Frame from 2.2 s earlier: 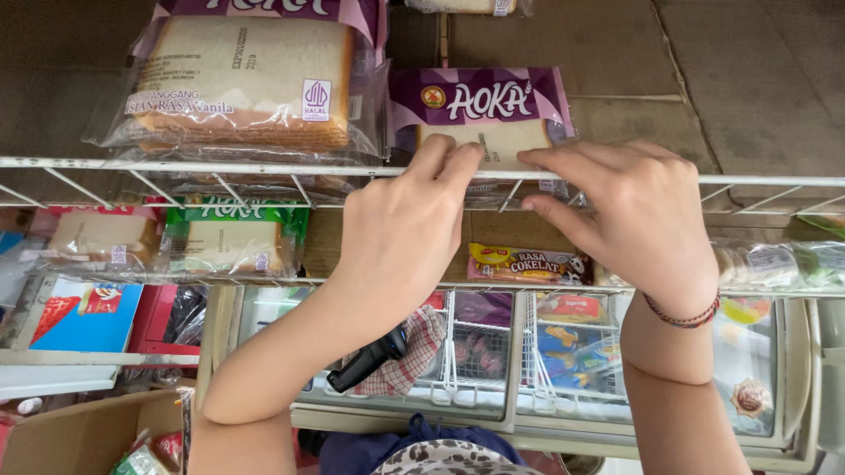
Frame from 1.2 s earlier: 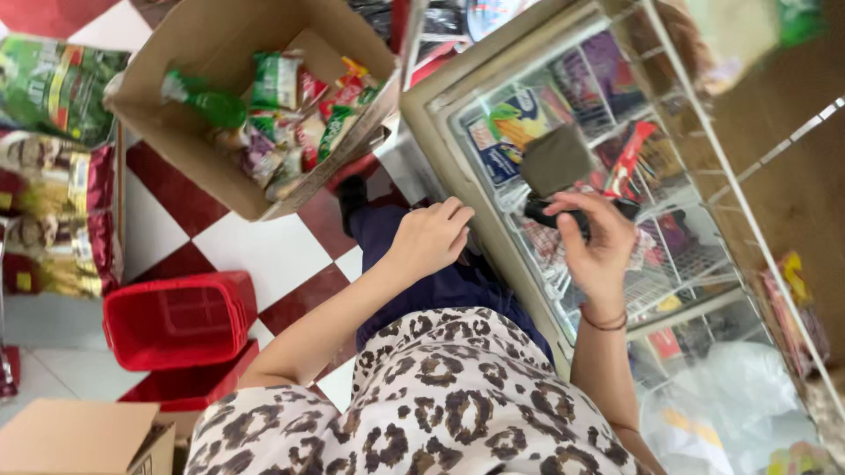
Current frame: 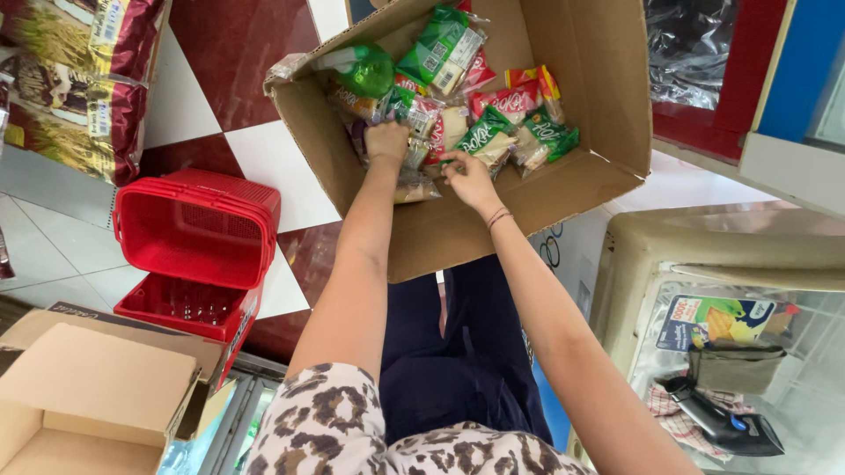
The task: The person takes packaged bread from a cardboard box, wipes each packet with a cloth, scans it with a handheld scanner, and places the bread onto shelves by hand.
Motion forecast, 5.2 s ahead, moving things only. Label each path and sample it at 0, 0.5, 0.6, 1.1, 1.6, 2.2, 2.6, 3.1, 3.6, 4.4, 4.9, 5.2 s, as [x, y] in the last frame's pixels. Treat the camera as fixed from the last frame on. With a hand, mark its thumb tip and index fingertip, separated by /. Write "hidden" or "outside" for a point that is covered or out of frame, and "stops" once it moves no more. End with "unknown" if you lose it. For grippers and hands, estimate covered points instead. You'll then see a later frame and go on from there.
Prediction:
purple Aoka bread packet: [383, 140] [445, 164] [459, 173] [601, 262] outside outside outside outside hidden hidden hidden hidden
left hand: [398, 134]/[399, 139] [447, 166]/[443, 160] [468, 189]/[464, 182] [576, 264]/[576, 233] outside outside outside outside unknown
right hand: [446, 168]/[439, 157] [442, 201]/[452, 148] [455, 198]/[463, 163] [620, 272]/[609, 245] outside/[828, 343] outside outside outside outside outside outside outside

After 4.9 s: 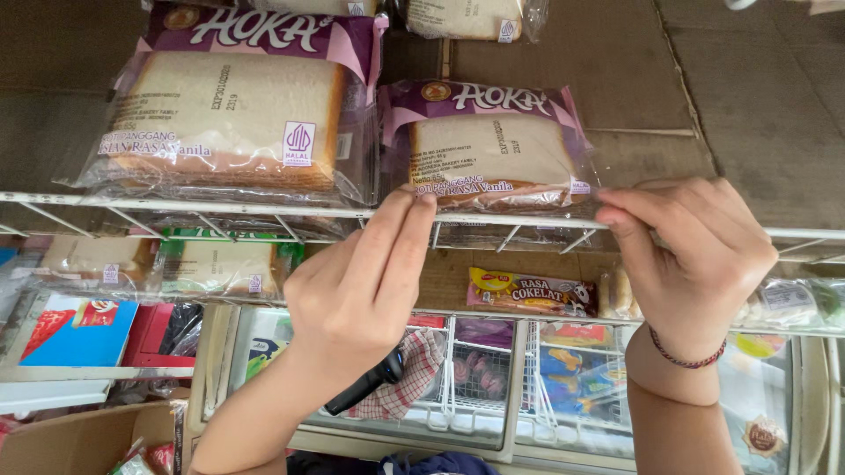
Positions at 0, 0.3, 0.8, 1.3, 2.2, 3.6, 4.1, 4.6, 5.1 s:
green Aoka bread packet: [133, 466] [133, 466] [133, 466] [133, 466] [133, 466] outside outside [353, 424] [369, 426]
left hand: [397, 229]/[415, 194] [441, 226]/[419, 198] [428, 320]/[417, 298] [283, 439]/[267, 430] outside outside outside [295, 402]/[301, 386] [316, 365]/[319, 330]
right hand: [600, 206]/[612, 196] [570, 220]/[593, 191] [654, 264]/[662, 219] [314, 390]/[307, 387] [236, 462]/[235, 462] [183, 447]/[190, 446] [276, 456]/[243, 435] [391, 412]/[392, 387] [410, 409]/[402, 390]

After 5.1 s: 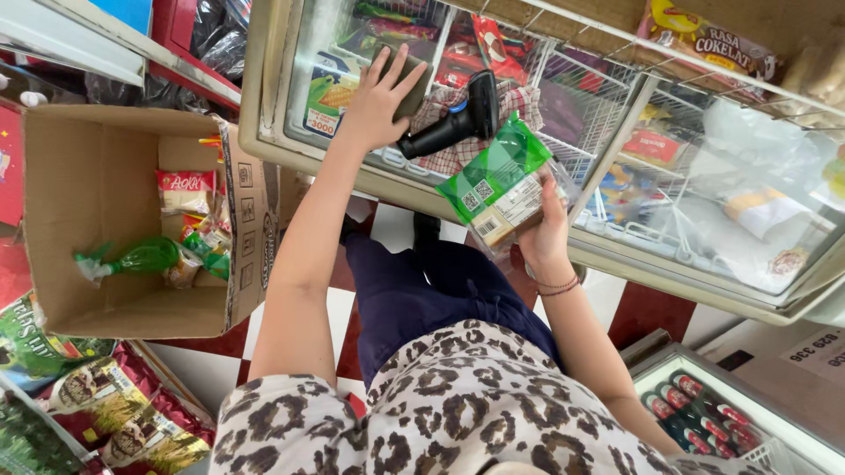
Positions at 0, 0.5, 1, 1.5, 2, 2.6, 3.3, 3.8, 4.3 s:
green Aoka bread packet: [506, 185] [478, 162] [476, 139] [456, 123] [485, 133] [462, 144] [455, 186] [487, 156] [568, 168]
olive green folded cloth: [400, 82] [393, 73] [462, 167] [465, 164] [422, 198] [404, 204] [407, 163] [458, 204] [412, 92]
left hand: [403, 117]/[425, 65] [397, 122]/[407, 72] [486, 227]/[489, 175] [469, 198]/[489, 164] [432, 219]/[427, 191] [426, 211]/[385, 169] [443, 174]/[420, 122] [469, 235]/[486, 232] [401, 117]/[424, 96]
right hand: [553, 180]/[534, 161] [526, 152]/[507, 131] [515, 165]/[493, 132] [501, 152]/[473, 133] [553, 114]/[509, 90] [539, 141]/[501, 104] [475, 167]/[439, 158] [552, 121]/[505, 123] [641, 170]/[611, 145]

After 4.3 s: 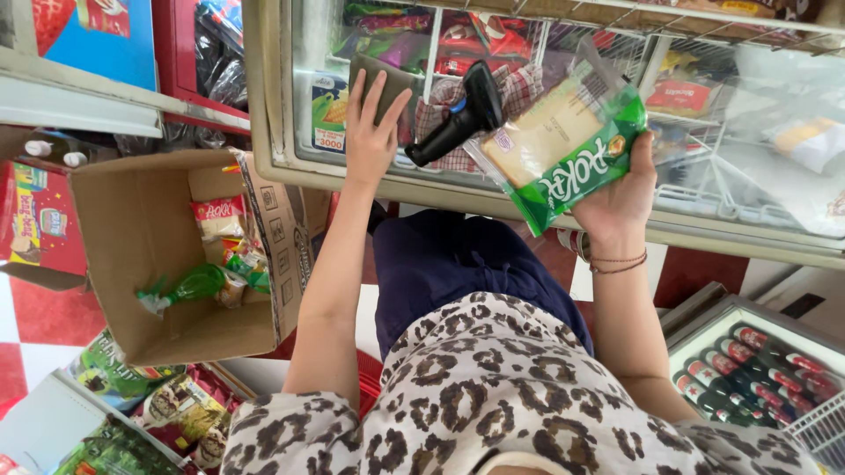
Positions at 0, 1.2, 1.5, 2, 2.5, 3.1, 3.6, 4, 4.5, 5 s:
green Aoka bread packet: [561, 142] [607, 150] [618, 158] [590, 147] [576, 114] [536, 114] [501, 104] [538, 103] [553, 131] [542, 165]
red and white checkered cloth: [508, 99] [514, 95] [525, 77] [563, 121] [487, 139] [499, 136] [510, 168] [491, 170] [438, 106] [432, 171]
black handheld barcode scanner: [461, 115] [461, 115] [461, 115] [461, 115] [461, 115] [461, 115] [461, 115] [461, 115] [461, 115] [399, 55]
left hand: [391, 117]/[408, 93] [507, 154]/[525, 97] [503, 136]/[521, 84] [548, 178]/[550, 121] [490, 192]/[501, 163] [503, 172]/[462, 129] [525, 223]/[552, 191] [495, 208]/[513, 193] [475, 166]/[459, 110] [392, 95]/[348, 55]
right hand: [648, 130]/[610, 109] [689, 152]/[645, 120] [691, 160]/[655, 131] [611, 127]/[555, 109] [661, 97]/[597, 74] [580, 121]/[586, 77] [567, 143]/[526, 125] [613, 109]/[555, 91] [601, 160]/[587, 109] [584, 129]/[549, 119]

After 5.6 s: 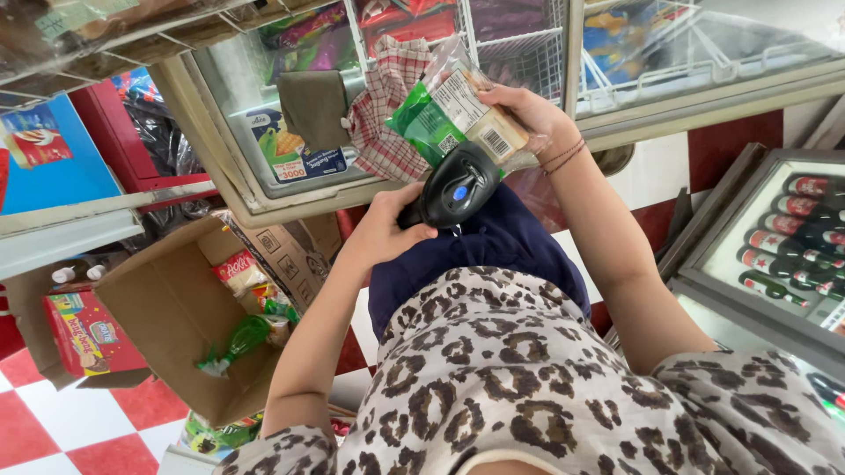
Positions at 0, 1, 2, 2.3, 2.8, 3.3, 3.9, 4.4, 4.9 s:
green Aoka bread packet: [462, 116] [489, 129] [367, 114] [339, 113] outside outside outside outside outside
black handheld barcode scanner: [453, 189] [375, 86] hidden hidden [424, 173] stops
left hand: [441, 234]/[433, 193] [396, 121]/[357, 87] [310, 102]/[301, 126] [287, 126]/[263, 122] [170, 73]/[120, 49] [203, 67]/[157, 40] [205, 70]/[161, 40] [258, 220]/[227, 209] [305, 317]/[298, 317]
right hand: [487, 96]/[465, 95] [519, 94]/[489, 100] [452, 142]/[412, 92] [394, 134]/[382, 70] outside outside outside [293, 48]/[279, 36] [267, 294]/[255, 294]

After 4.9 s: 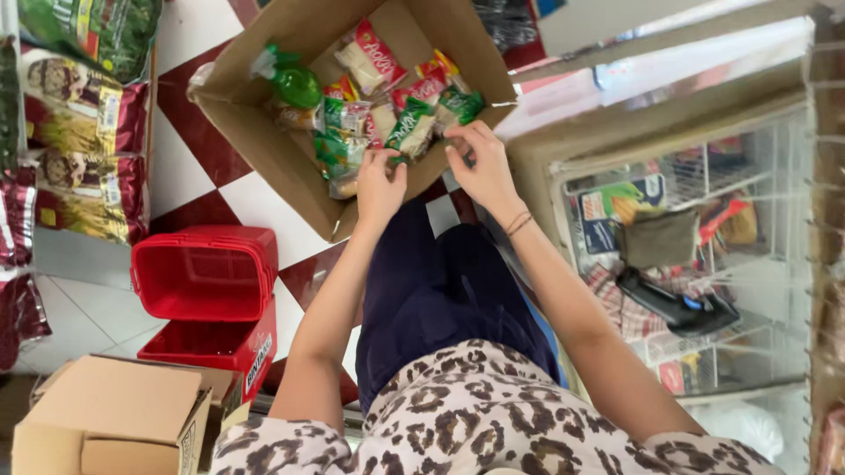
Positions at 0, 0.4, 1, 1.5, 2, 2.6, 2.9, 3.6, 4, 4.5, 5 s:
green Aoka bread packet: [412, 129] [412, 129] [427, 124] [385, 95] [450, 188] [747, 337] outside outside outside outside outside
left hand: [401, 167]/[396, 156] [380, 161]/[376, 147] [399, 148]/[397, 142] [407, 168]/[392, 145] [380, 160]/[396, 163] [588, 291]/[615, 213] [743, 312]/[825, 217] outside outside outside [549, 272]/[553, 269]
right hand: [452, 148]/[449, 133] [404, 147]/[407, 139] [420, 149]/[417, 151] [419, 122]/[415, 111] [523, 176]/[512, 134] [675, 293]/[678, 259] [804, 354]/outside outside outside outside [599, 272]/[604, 265]

